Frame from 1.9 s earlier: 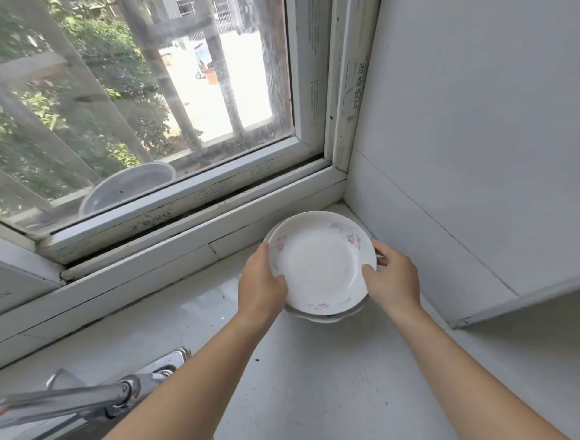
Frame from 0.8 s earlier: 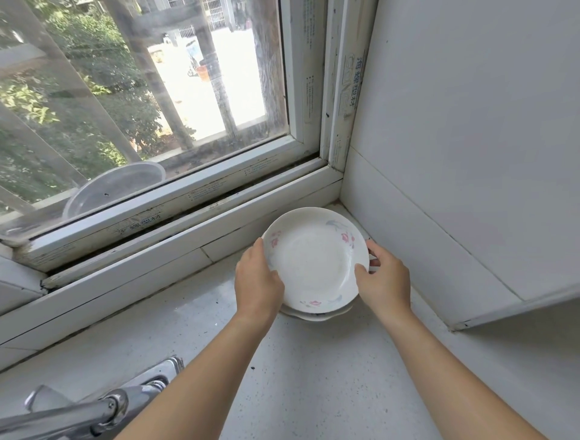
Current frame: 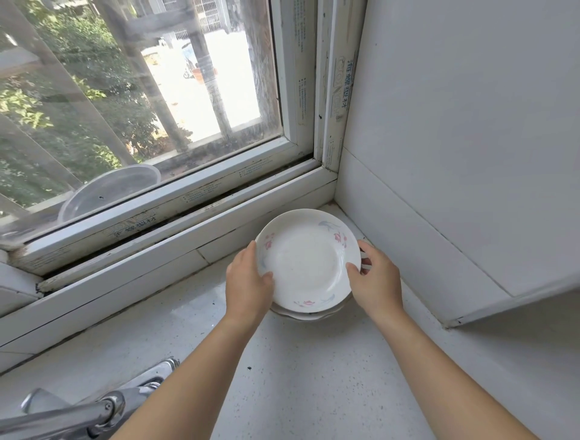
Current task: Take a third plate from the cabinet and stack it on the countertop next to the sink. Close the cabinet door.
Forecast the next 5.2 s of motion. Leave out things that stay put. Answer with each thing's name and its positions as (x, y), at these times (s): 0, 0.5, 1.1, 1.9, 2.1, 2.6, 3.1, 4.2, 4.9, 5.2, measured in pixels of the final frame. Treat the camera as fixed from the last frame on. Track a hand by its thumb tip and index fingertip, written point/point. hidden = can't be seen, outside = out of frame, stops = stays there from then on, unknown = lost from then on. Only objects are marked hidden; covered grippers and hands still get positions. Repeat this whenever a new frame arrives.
left hand: (266, 272)/(255, 239) (290, 292)/(289, 256) (292, 324)/(302, 309) (300, 326)/(305, 298) (296, 361)/(300, 321) outside unknown
right hand: (351, 266)/(345, 244) (327, 289)/(324, 263) (325, 319)/(319, 309) (331, 322)/(326, 299) (348, 366)/(341, 328) outside unknown

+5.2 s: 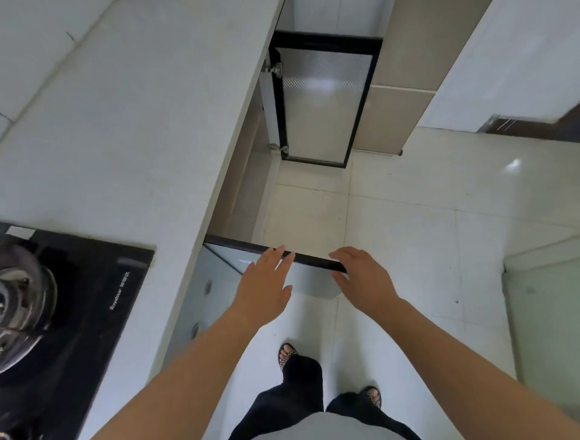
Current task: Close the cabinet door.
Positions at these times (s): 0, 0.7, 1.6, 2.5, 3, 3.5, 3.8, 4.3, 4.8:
black-framed gray cabinet door: (276, 268) (277, 250) (278, 215) (252, 192) (238, 203) (243, 198) stops
black-framed gray cabinet door: (321, 103) (321, 103) (321, 103) (321, 103) (321, 103) (312, 114) (313, 117) (312, 124) (297, 140)
left hand: (292, 280)/(290, 247) (297, 272)/(298, 235) (300, 209)/(282, 182) (264, 170)/(244, 152) (289, 102)/(268, 92) (336, 30)/(326, 27) (344, 26)/(339, 20) (338, 42)/(338, 40) (320, 61)/(318, 59)
right hand: (334, 267)/(330, 251) (341, 242)/(335, 235) (340, 200)/(327, 181) (269, 145)/(254, 127) (313, 70)/(301, 60) (366, 23)/(363, 22) (368, 30)/(366, 36) (362, 44)/(362, 51) (339, 68)/(336, 68)

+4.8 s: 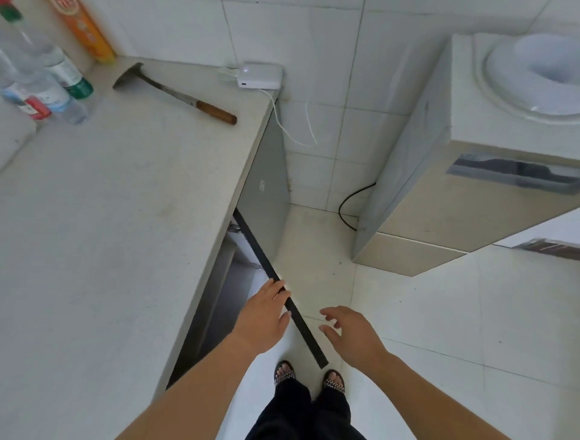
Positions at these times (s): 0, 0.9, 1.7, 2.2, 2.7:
black-framed gray cabinet door: (279, 289) (254, 267) (247, 295) (239, 294) (236, 296)
left hand: (291, 306)/(291, 286) (249, 342)/(235, 308) (261, 342)/(222, 336) (237, 347)/(198, 334) (230, 359)/(194, 346)
right hand: (320, 321)/(317, 306) (239, 290)/(224, 282) (255, 291)/(222, 287) (246, 293)/(210, 286) (241, 294)/(206, 285)

